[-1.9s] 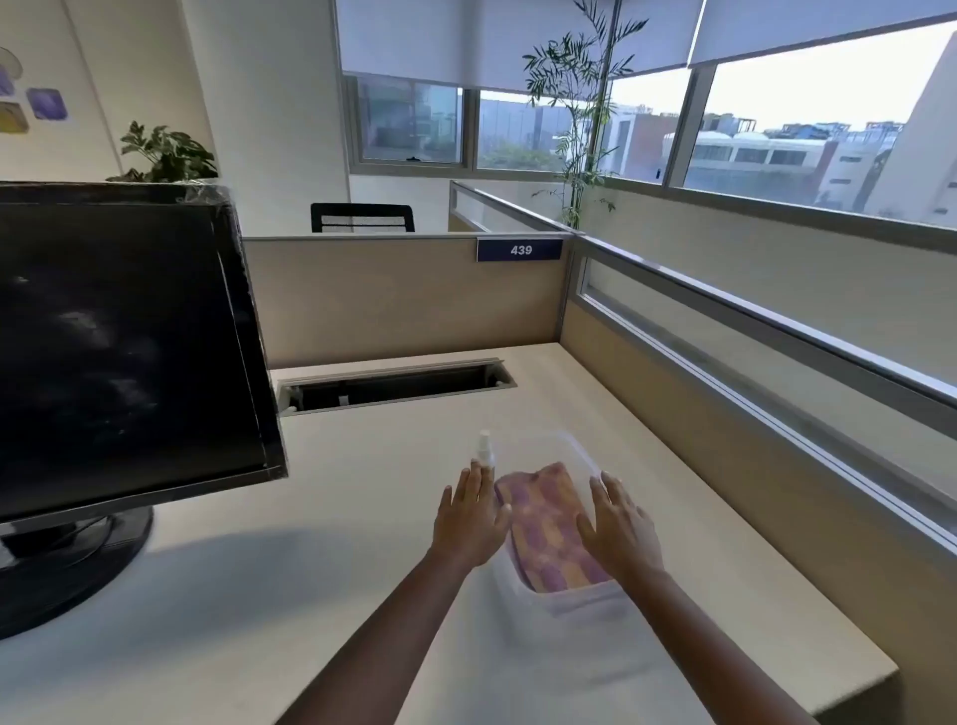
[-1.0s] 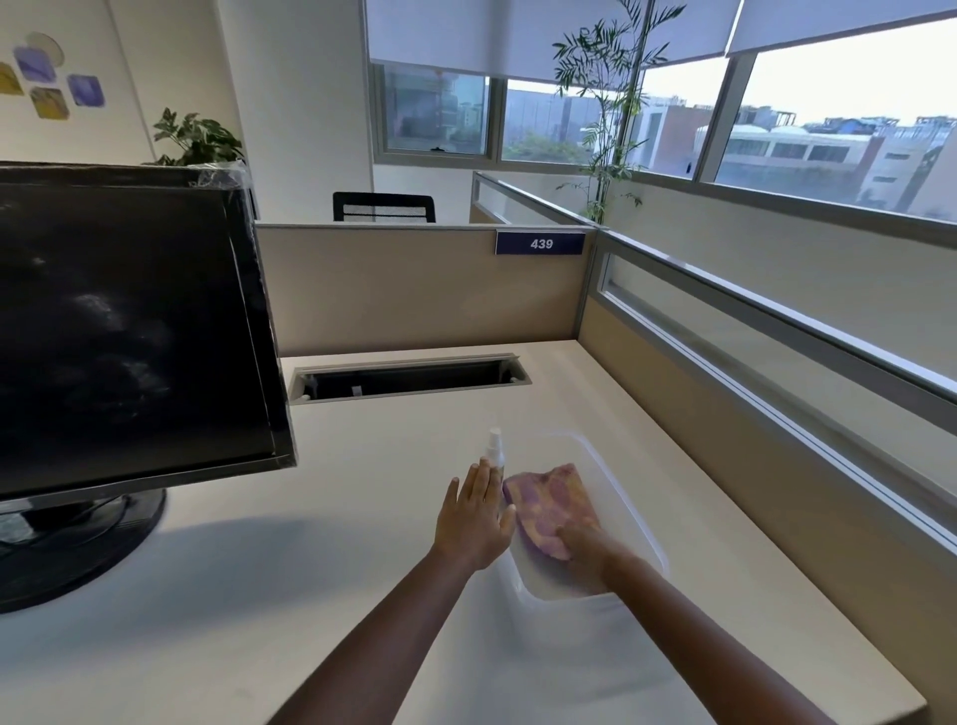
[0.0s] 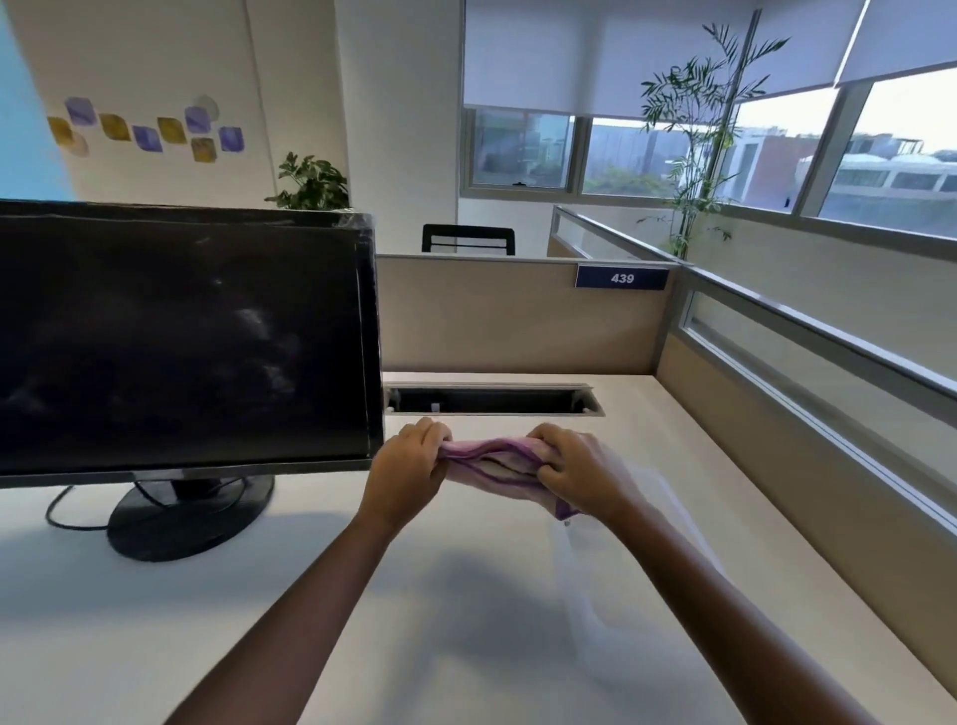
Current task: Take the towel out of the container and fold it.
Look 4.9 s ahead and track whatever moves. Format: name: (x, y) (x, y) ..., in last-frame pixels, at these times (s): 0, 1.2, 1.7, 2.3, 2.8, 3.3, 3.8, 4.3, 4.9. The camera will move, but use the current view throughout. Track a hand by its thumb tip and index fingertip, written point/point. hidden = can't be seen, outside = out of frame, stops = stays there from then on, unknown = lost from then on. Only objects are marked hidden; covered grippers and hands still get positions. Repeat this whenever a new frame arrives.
purple and peach patterned towel: (501, 468) (422, 569) (420, 544) (438, 453) (411, 564) (419, 567) (452, 483) (453, 513) (427, 546)
left hand: (440, 458)/(440, 449) (404, 495)/(401, 503) (439, 478)/(431, 467) (369, 468)/(374, 465) (354, 555)/(351, 552) (360, 538)/(367, 511) (470, 519)/(471, 464) (408, 440)/(436, 448) (378, 549)/(350, 531)
right hand: (535, 455)/(526, 441) (502, 500)/(490, 497) (447, 446)/(443, 450) (517, 431)/(508, 425) (513, 535)/(509, 544) (486, 558)/(509, 551) (470, 449)/(482, 459) (468, 485)/(471, 491) (482, 512)/(477, 483)

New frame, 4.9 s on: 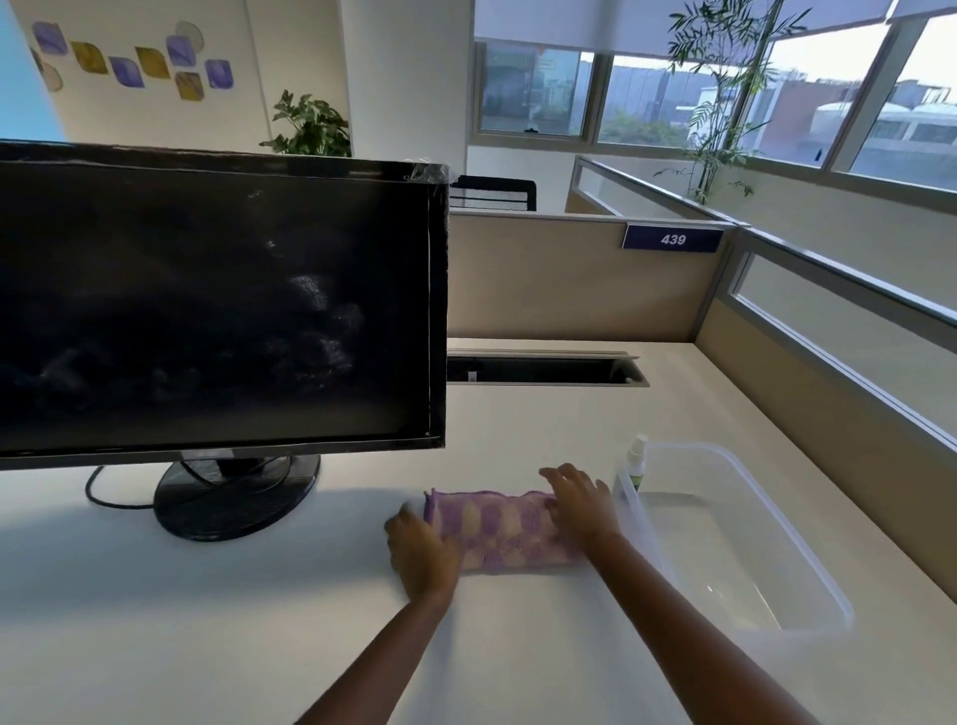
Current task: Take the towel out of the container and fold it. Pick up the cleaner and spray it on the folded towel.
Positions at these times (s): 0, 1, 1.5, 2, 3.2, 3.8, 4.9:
purple and peach patterned towel: (501, 531) (527, 538) (527, 538) (527, 538) (516, 532) stops
small white spray bottle with green label: (636, 463) (650, 462) (657, 462) (612, 431) (508, 532) (495, 538) (603, 543)
left hand: (444, 531)/(412, 511) (518, 507)/(500, 469) (560, 475)/(561, 444) (610, 462)/(591, 423) (432, 544)/(422, 530) (431, 550)/(422, 529) (427, 537)/(419, 522)
right hand: (549, 493)/(541, 462) (633, 432)/(632, 415) (656, 428)/(656, 425) (625, 374)/(625, 374) (498, 550)/(487, 492) (492, 544)/(482, 498) (595, 557)/(597, 506)

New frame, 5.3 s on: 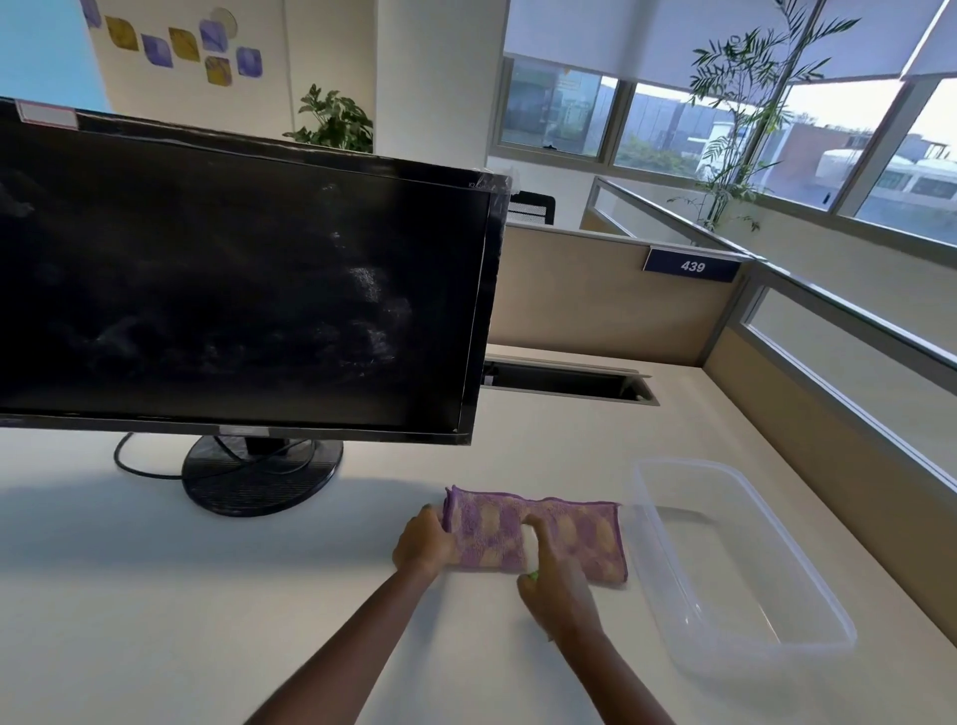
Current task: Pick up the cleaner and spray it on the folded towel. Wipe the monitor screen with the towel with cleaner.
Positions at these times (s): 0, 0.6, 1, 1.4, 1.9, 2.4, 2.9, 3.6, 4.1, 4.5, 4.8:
purple and peach patterned towel: (535, 535) (524, 533) (529, 535) (532, 529) (515, 529) (441, 560) (292, 427) outside (22, 200) (83, 307) outside
small white spray bottle with green label: (532, 559) (601, 545) (638, 565) (639, 580) (641, 579) (641, 579) (641, 579) hidden hidden hidden hidden
left hand: (450, 530)/(442, 520) (463, 535)/(445, 527) (462, 532)/(450, 528) (464, 509)/(454, 507) (480, 472)/(469, 462) (459, 442)/(468, 442) (271, 310)/(275, 287) outside/(24, 148) outside outside outside
right hand: (536, 579)/(522, 519) (579, 553)/(608, 502) (605, 557)/(637, 554) (600, 598)/(634, 573) (623, 649)/(626, 619) (481, 457)/(527, 399) (324, 336)/(331, 326) (81, 233)/(58, 156) outside (34, 309)/outside outside

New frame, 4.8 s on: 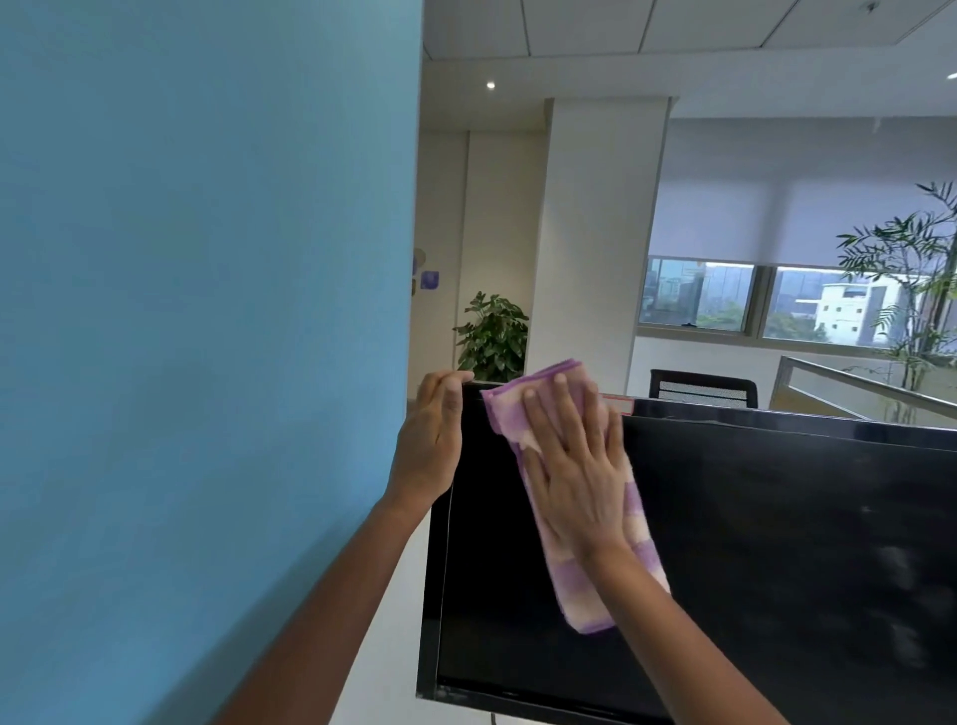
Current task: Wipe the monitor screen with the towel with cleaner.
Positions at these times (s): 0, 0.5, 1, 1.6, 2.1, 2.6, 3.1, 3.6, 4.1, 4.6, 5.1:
purple and peach patterned towel: (576, 496) (559, 648) (547, 552) (574, 619) (529, 600) (543, 569) (534, 657) (648, 530) (624, 685) (717, 546) (680, 705)
left hand: (452, 381)/(475, 377) (452, 399)/(460, 366) (420, 512)/(437, 474) (425, 517)/(427, 483) (419, 479)/(440, 443) (426, 470)/(428, 449) (429, 464)/(438, 446) (573, 431)/(543, 372) (583, 423)/(550, 376) (621, 421)/(602, 376) (635, 430)/(600, 383)
right hand: (527, 438)/(539, 382) (508, 666)/(466, 618) (502, 514)/(498, 456) (542, 589)/(508, 536) (486, 580)/(470, 513) (511, 542)/(479, 487) (508, 662)/(471, 592) (607, 475)/(588, 418) (600, 693)/(557, 622) (686, 495)/(667, 443) (655, 704)/(607, 635)

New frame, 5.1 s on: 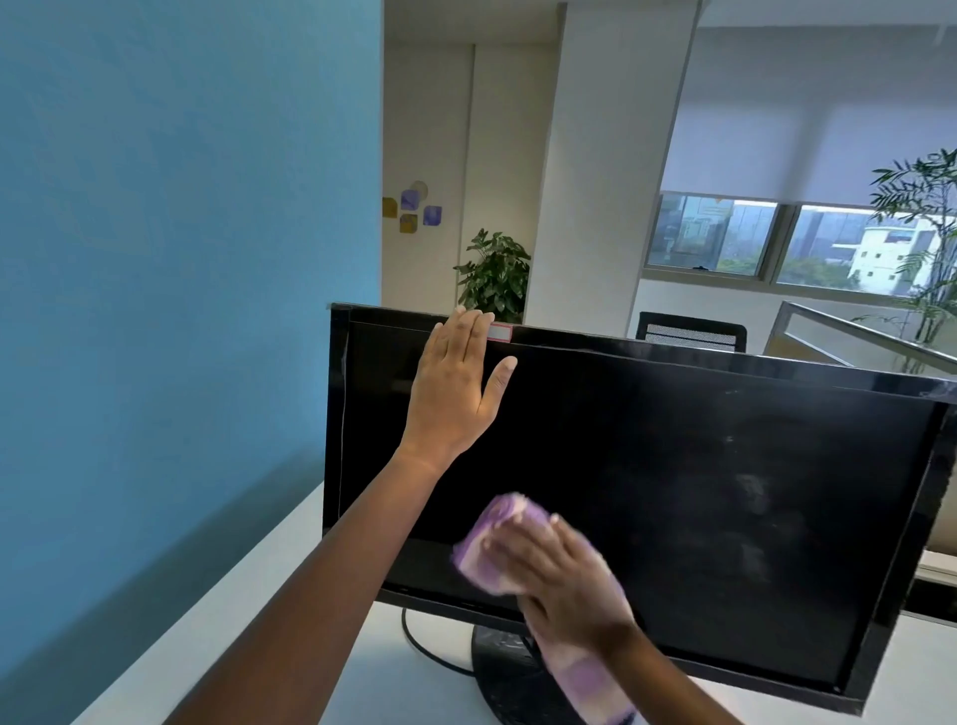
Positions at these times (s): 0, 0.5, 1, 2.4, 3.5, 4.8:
purple and peach patterned towel: (547, 605) (618, 512) (601, 603) (703, 504) (620, 546) (586, 476)
left hand: (508, 357)/(484, 311) (538, 357)/(516, 309) (554, 367)/(525, 313) (595, 358)/(561, 331) (639, 375)/(614, 341) (633, 379)/(616, 332)
right hand: (527, 604)/(493, 546) (607, 470)/(580, 425) (574, 585)/(544, 529) (674, 454)/(676, 397) (593, 540)/(573, 482) (587, 425)/(660, 405)

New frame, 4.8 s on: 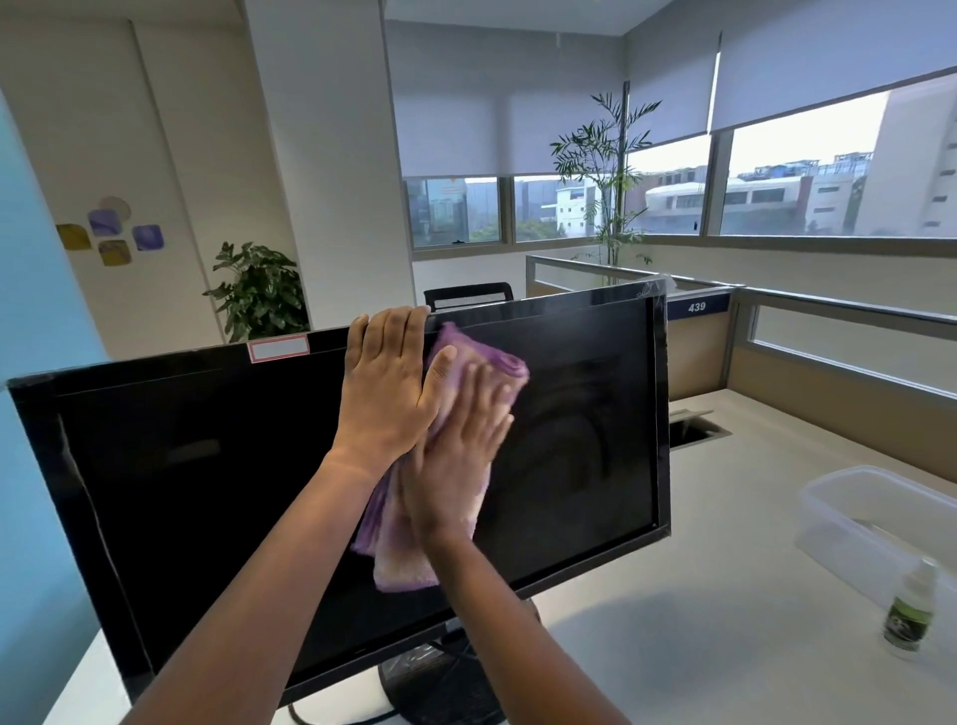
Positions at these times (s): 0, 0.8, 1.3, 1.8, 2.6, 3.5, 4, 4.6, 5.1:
purple and peach patterned towel: (437, 457) (545, 548) (534, 556) (580, 480) (524, 429) (476, 453) (496, 448) (386, 469) (314, 532)
left hand: (448, 348)/(416, 309) (456, 351)/(419, 307) (452, 349)/(417, 313) (447, 347)/(415, 316) (448, 308)/(427, 313) (450, 325)/(425, 303) (296, 376)/(270, 340) (93, 387)/(92, 365) (57, 390)/(86, 362)
right hand: (420, 408)/(477, 364) (572, 505)/(614, 498) (578, 509)/(619, 515) (626, 428)/(664, 439) (496, 410)/(480, 363) (430, 406)/(458, 355) (475, 414)/(472, 365) (347, 424)/(390, 366) (265, 527)/(235, 466)

